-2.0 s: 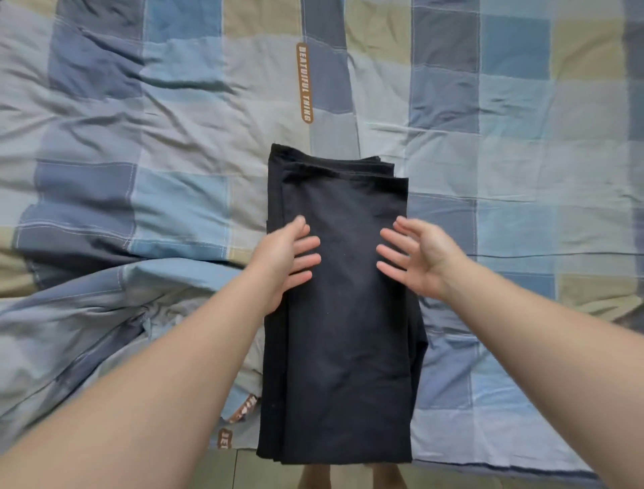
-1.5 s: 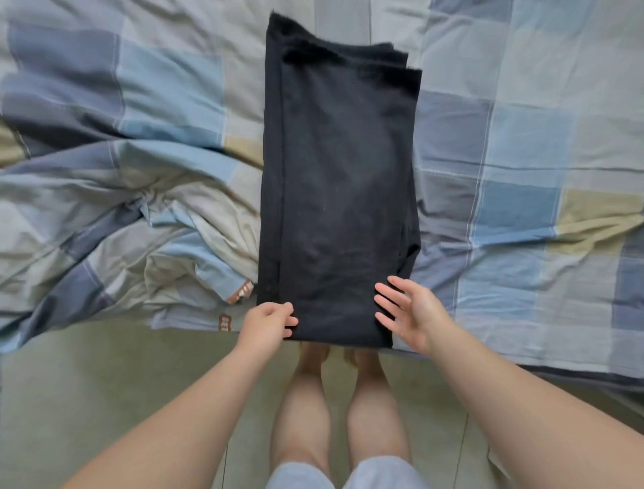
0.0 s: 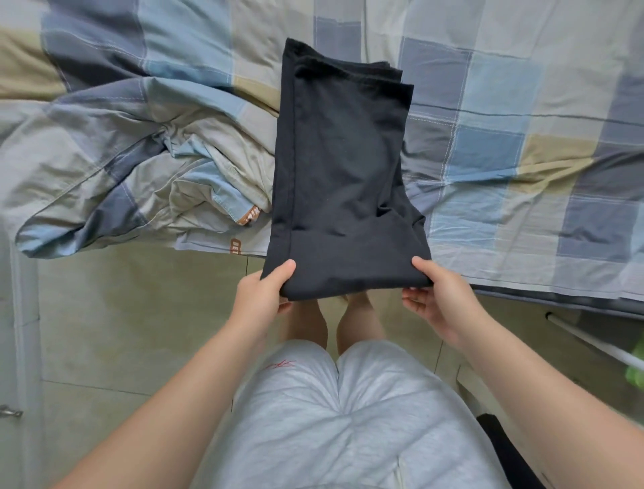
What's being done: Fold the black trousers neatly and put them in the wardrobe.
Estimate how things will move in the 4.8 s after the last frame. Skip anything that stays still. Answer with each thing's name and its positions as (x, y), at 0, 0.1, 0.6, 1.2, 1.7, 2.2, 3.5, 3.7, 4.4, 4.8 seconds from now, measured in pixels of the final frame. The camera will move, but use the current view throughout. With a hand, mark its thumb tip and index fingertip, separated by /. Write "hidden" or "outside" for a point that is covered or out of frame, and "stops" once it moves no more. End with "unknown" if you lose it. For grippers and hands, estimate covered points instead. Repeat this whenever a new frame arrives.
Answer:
black trousers: (344, 181) (345, 165) (350, 125) (346, 125) (355, 120) (355, 132) outside outside outside outside
left hand: (292, 263)/(293, 268) (287, 234)/(287, 240) (296, 60)/(307, 73) (330, 122)/(325, 88) (324, 118)/(279, 79) (317, 116)/(293, 101) outside outside outside outside
right hand: (410, 261)/(405, 269) (418, 232)/(412, 241) (427, 82)/(416, 91) (359, 129)/(379, 99) (397, 120)/(426, 103) (392, 129)/(388, 139) outside outside outside outside

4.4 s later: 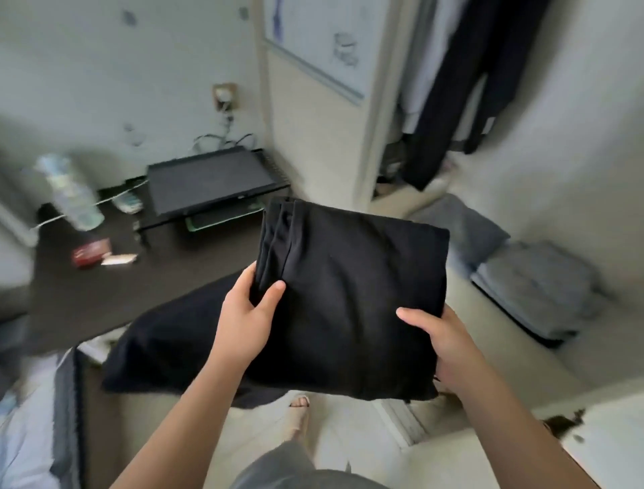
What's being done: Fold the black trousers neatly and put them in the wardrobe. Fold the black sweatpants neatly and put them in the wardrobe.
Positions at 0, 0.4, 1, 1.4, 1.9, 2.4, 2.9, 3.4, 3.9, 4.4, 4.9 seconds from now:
black trousers: (352, 300) (447, 289) (466, 266) (473, 242) (460, 243) (460, 232) (458, 228) (452, 225) stops
left hand: (280, 281)/(278, 260) (404, 243)/(406, 231) (438, 230)/(440, 224) (451, 207)/(451, 202) (448, 207)/(448, 200) (457, 232)/(453, 224) (453, 232)/(450, 222) (440, 270)/(436, 262) (435, 277)/(434, 266) (407, 297)/(403, 276) (277, 354)/(268, 344)
right hand: (391, 317)/(394, 291) (487, 293)/(496, 288) (500, 258)/(502, 261) (507, 235)/(506, 236) (490, 238)/(490, 242) (477, 242)/(487, 235) (473, 240)/(501, 235) (450, 275)/(459, 270) (452, 288)/(467, 280) (425, 302)/(436, 281) (323, 335)/(323, 309)

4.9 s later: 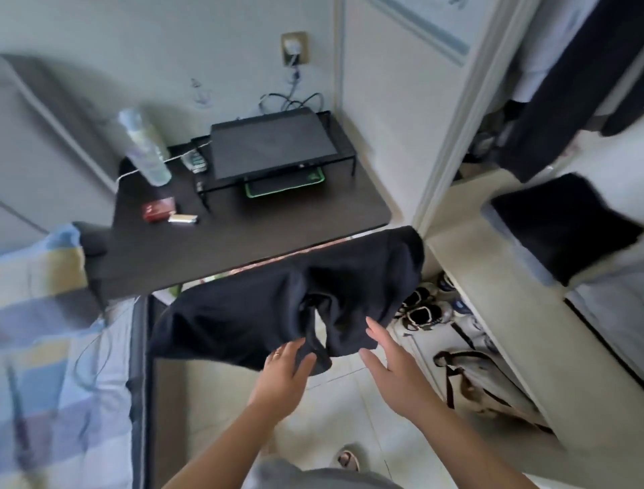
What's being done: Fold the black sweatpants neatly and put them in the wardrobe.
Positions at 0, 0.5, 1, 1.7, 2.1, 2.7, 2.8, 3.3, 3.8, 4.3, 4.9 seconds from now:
black sweatpants with white drawstring: (297, 297) (331, 292) (334, 301) (321, 346) (180, 354) outside outside outside outside outside outside
left hand: (309, 355)/(302, 339) (202, 349)/(190, 351) (183, 380)/(192, 371) outside outside unknown
right hand: (362, 348)/(365, 317) (281, 330)/(301, 315) (254, 392)/(262, 381) outside outside unknown

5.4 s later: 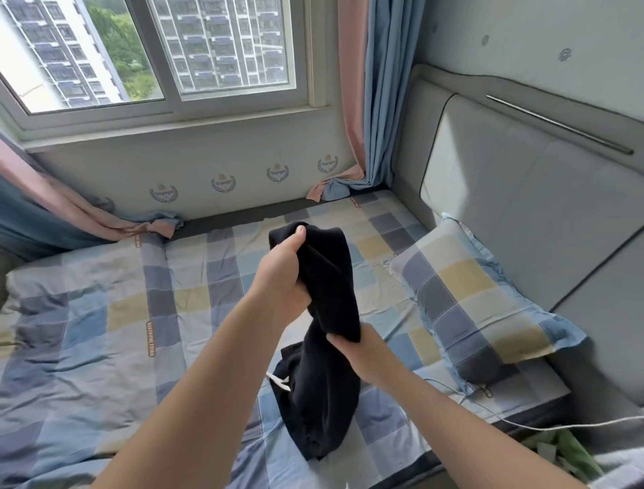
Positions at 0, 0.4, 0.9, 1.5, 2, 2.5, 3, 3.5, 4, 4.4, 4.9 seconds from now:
black sweatpants with white drawstring: (322, 348) (348, 376) (355, 371) (320, 359) (350, 372) (330, 381) (328, 386) (368, 412) (340, 401) (329, 393) (338, 389)
left hand: (305, 226)/(313, 244) (341, 288)/(346, 288) (351, 333)/(355, 335) (297, 256)/(305, 261) (343, 369)/(339, 344) (294, 317)/(299, 320) (289, 310)/(297, 320) (353, 338)/(338, 298) (292, 322)/(303, 308) (239, 324)/(237, 302) (257, 369)/(256, 373)
right hand: (326, 333)/(329, 338) (355, 291)/(347, 287) (368, 279)/(360, 280) (335, 343)/(333, 355) (349, 277)/(339, 283) (348, 328)/(345, 307) (358, 309)/(350, 303) (341, 301)/(330, 285) (362, 324)/(342, 318) (406, 347)/(397, 349) (384, 277)/(375, 270)

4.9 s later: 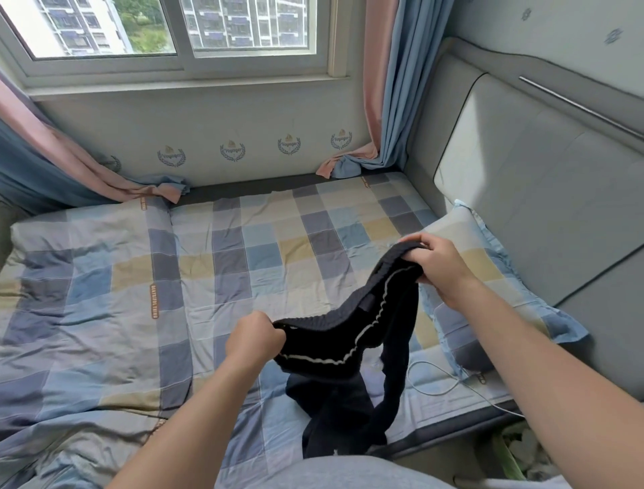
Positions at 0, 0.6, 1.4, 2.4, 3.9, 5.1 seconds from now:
black sweatpants with white drawstring: (347, 363) (322, 288) (294, 53) outside outside outside
left hand: (267, 337)/(265, 341) (209, 203)/(217, 198) outside outside unknown
right hand: (404, 256)/(395, 248) (448, 139)/(416, 123) outside outside unknown

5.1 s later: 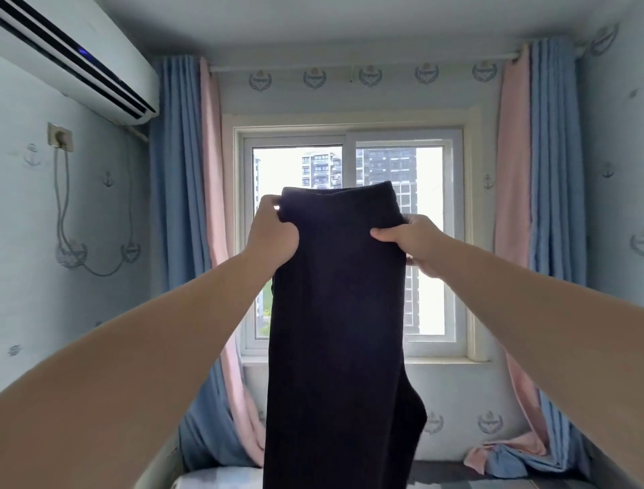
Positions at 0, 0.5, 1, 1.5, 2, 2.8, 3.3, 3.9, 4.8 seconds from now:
black sweatpants with white drawstring: (340, 348) (297, 373) outside outside outside outside outside outside outside
left hand: (284, 233)/(289, 202) (231, 211)/(230, 177) (165, 184)/(176, 150) (121, 264)/(137, 228) outside outside outside outside unknown
right hand: (370, 235)/(375, 225) (342, 215)/(349, 205) (394, 196)/(401, 185) (361, 267)/(370, 269) outside outside outside outside unknown

